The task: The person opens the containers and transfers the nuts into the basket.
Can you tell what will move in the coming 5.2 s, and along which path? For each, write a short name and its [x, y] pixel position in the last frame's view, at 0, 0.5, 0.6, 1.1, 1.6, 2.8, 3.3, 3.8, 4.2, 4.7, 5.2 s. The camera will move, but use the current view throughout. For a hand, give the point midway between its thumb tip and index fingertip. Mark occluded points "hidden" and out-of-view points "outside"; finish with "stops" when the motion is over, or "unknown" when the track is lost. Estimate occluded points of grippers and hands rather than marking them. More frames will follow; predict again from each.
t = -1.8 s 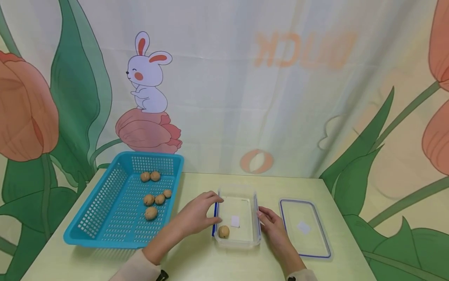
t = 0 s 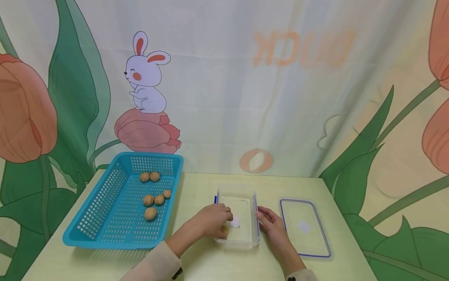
round brown walnut: [224, 231] [224, 230] [224, 230] [224, 230] [226, 221] [192, 186] [168, 177] [158, 179] [155, 184] [155, 186] [155, 193]
left hand: [227, 221] [225, 221] [224, 221] [223, 222] [230, 215] [199, 182] [175, 172] [165, 174] [163, 180] stops

